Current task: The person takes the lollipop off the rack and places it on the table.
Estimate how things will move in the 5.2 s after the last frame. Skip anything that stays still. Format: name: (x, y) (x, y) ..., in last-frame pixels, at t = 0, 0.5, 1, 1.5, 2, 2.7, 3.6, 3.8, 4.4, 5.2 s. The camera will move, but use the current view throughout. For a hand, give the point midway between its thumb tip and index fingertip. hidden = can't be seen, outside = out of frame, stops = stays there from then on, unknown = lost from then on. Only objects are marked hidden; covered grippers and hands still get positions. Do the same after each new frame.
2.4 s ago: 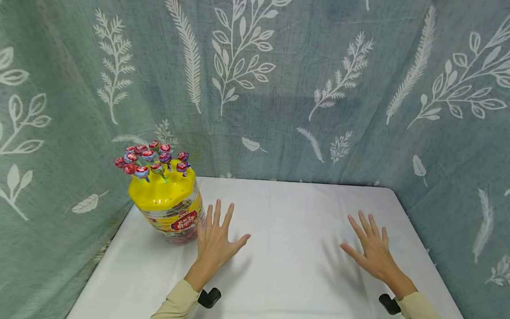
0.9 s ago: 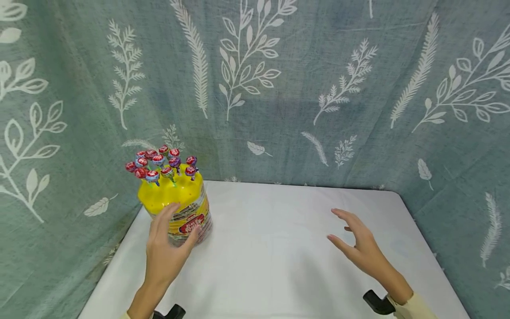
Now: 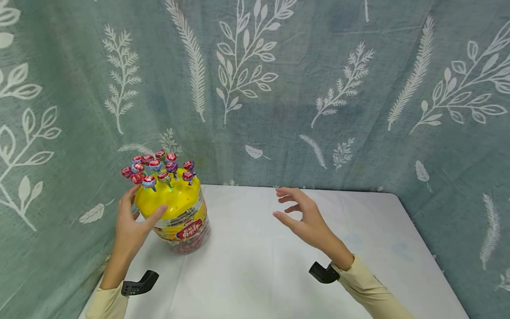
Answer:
purple lollipop: (188, 177) (188, 177) (188, 177) (188, 177) (188, 172) (214, 167) (235, 179) (236, 182) (239, 195) (241, 208)
right hand: (266, 202) (231, 194) (197, 184) (179, 178) (181, 171) (205, 169) (224, 180) (226, 183) (229, 196) (231, 208)

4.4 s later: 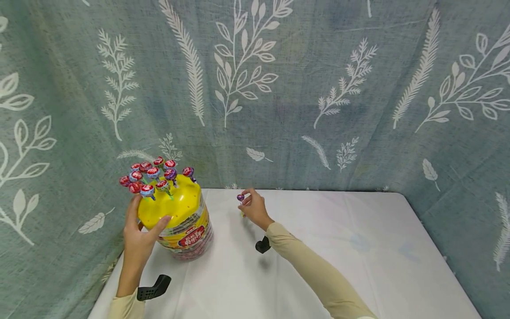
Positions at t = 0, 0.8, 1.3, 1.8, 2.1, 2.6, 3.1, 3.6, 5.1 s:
purple lollipop: (241, 199) (243, 213) stops
right hand: (231, 200) (234, 212) (234, 207) (232, 196) (228, 190) (216, 182) (206, 177) (190, 173) (180, 174)

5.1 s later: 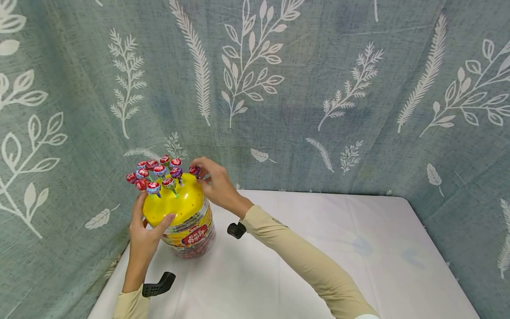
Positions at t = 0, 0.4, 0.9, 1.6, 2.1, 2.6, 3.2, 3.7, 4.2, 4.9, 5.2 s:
purple lollipop: (195, 172) (199, 159) (214, 159) (240, 166) (247, 174) (255, 183) (258, 193) (261, 201) (260, 207) (261, 212) (261, 212)
right hand: (185, 172) (189, 160) (203, 159) (227, 167) (235, 175) (242, 184) (247, 194) (249, 200) (248, 207) (249, 210) (252, 207)

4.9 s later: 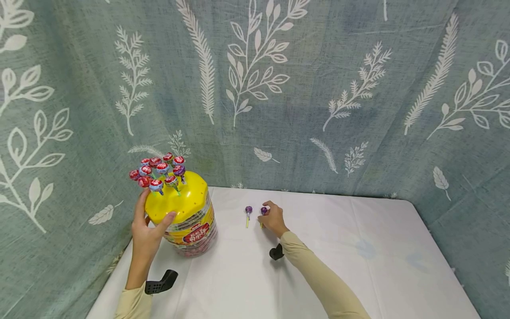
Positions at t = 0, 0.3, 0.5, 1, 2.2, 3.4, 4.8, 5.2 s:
purple lollipop: (179, 171) (179, 171) (179, 171) (179, 171) (179, 171) (179, 171) (186, 161) (202, 163)
right hand: (251, 210) (254, 206) (254, 204) (249, 196) (222, 176) (182, 172) (180, 163) (194, 165)

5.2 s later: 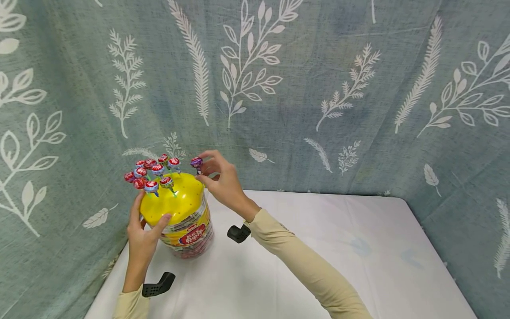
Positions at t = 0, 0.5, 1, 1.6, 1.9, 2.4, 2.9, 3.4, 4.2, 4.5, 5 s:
purple lollipop: (197, 164) (213, 166) (228, 169) (244, 178) (252, 183) (262, 191) (269, 199) (271, 206) (272, 213) stops
right hand: (189, 166) (205, 168) (219, 172) (234, 180) (242, 185) (252, 193) (258, 201) (261, 207) (263, 214) (262, 213) (259, 205)

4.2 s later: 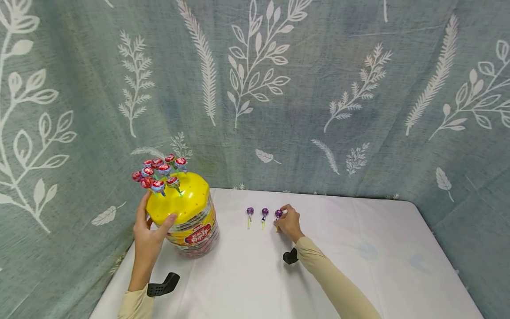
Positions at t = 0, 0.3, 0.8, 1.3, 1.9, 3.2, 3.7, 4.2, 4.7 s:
right hand: (268, 215) (268, 214) (265, 205) (255, 197) (241, 182) (185, 163) (175, 163) (175, 163) (174, 155)

